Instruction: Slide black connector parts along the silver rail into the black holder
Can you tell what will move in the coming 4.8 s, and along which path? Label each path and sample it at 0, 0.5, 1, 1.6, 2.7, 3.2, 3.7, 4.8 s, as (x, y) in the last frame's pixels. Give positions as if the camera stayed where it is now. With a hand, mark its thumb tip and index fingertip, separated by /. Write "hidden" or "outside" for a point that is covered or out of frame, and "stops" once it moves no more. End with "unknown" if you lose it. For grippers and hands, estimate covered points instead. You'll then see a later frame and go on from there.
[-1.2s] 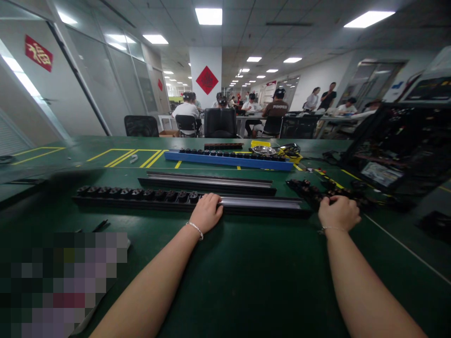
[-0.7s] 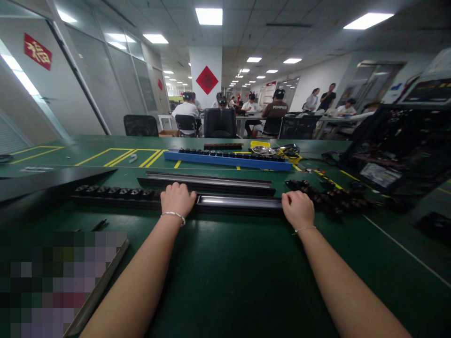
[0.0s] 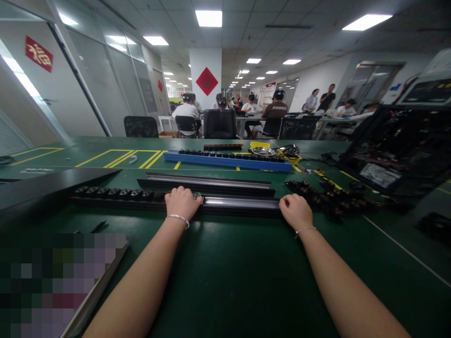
black socket connector: (197, 196) (200, 196) (202, 196) (205, 196) (209, 197) (214, 198) (218, 199) (224, 199)
left hand: (200, 196)/(192, 198) (203, 197)/(195, 199) (207, 199)/(196, 201) (208, 200)/(197, 200) (212, 201)/(203, 203) (213, 202)/(209, 204) (213, 203)/(211, 205) (217, 205)/(217, 205)

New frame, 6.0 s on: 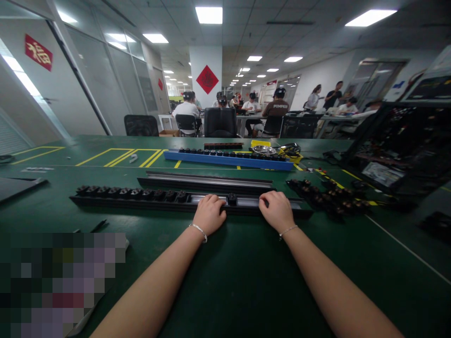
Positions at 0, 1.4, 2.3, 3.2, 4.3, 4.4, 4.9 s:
black socket connector: (232, 199) (241, 199) (248, 199) (256, 199) (263, 199) stops
right hand: (262, 200)/(261, 202) (238, 201)/(241, 197) (245, 201)/(247, 198) (253, 201)/(255, 198) (258, 201)/(261, 198) (259, 201)/(261, 198) (262, 201)/(264, 199)

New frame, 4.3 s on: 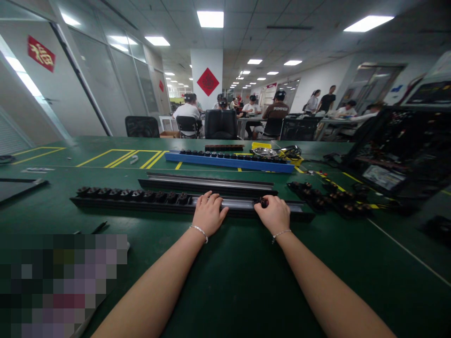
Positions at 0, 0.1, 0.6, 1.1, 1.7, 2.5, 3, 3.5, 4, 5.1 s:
black socket connector: (264, 202) (264, 202) (268, 201) (273, 202) (277, 201) (284, 201) (289, 201) (295, 201) (298, 200) (316, 202)
right hand: (260, 204)/(262, 201) (260, 204)/(263, 201) (264, 204)/(266, 201) (268, 204)/(271, 202) (272, 204)/(275, 201) (279, 203)/(283, 202) (284, 203)/(288, 201) (289, 203)/(294, 202) (292, 203)/(296, 202) (308, 204)/(314, 202)

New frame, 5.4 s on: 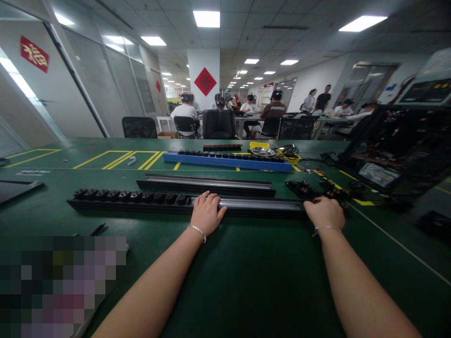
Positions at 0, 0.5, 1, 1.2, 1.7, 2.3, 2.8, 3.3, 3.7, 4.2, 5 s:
black socket connector: (316, 201) (338, 209) hidden hidden hidden hidden hidden hidden hidden hidden hidden
black socket connector: (180, 198) (180, 198) (182, 198) (181, 199) (182, 199) (186, 199) (190, 198) (193, 198) (195, 198) (198, 197) (202, 198)
left hand: (225, 208)/(222, 200) (225, 207)/(222, 199) (192, 194)/(187, 189) (186, 198)/(180, 195) (187, 198)/(182, 195) (188, 200)/(183, 195) (192, 200)/(188, 196) (194, 201)/(191, 196) (196, 201)/(192, 196) (199, 200)/(196, 195) (204, 201)/(200, 194)
right hand: (309, 202)/(315, 200) (329, 211)/(338, 211) (332, 211)/(342, 214) (333, 208)/(347, 209) (279, 202)/(278, 206) (279, 204)/(278, 210) stops

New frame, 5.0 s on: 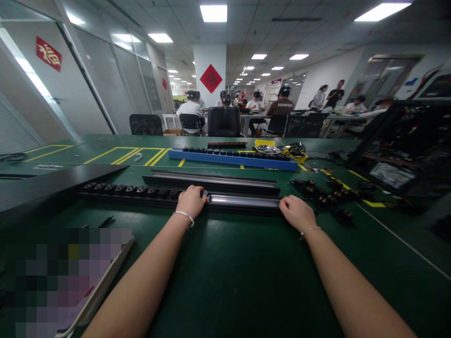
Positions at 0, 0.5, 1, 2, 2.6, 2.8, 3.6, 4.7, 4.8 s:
black socket connector: (206, 194) (208, 195) (209, 195) (215, 196) (218, 196) (218, 197) (221, 197) (229, 198) (229, 198)
left hand: (207, 197)/(204, 190) (202, 194)/(205, 189) (200, 199)/(204, 199) (207, 200)/(211, 199) (211, 201)/(213, 198) (211, 201)/(213, 198) (213, 201)/(214, 202) (222, 206)/(222, 203) (222, 206)/(223, 203)

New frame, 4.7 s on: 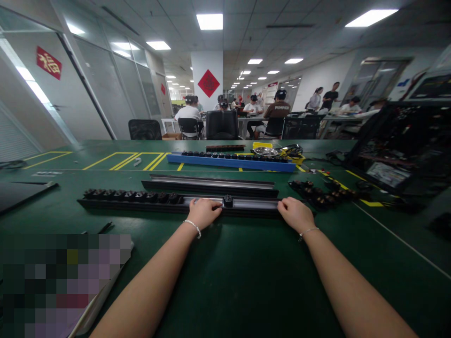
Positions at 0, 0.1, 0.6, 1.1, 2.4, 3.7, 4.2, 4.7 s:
black socket connector: (228, 201) (228, 201) (231, 200) (234, 201) (241, 200) (260, 201) stops
left hand: (221, 209)/(221, 206) (221, 209)/(222, 206) (223, 211)/(224, 205) (225, 212)/(227, 205) (228, 215)/(229, 205) (226, 212)/(229, 205) stops
right hand: (280, 203)/(283, 213) (280, 203)/(283, 213) (280, 203)/(282, 211) (266, 203)/(264, 205) (238, 202)/(241, 199) (256, 202)/(259, 201) stops

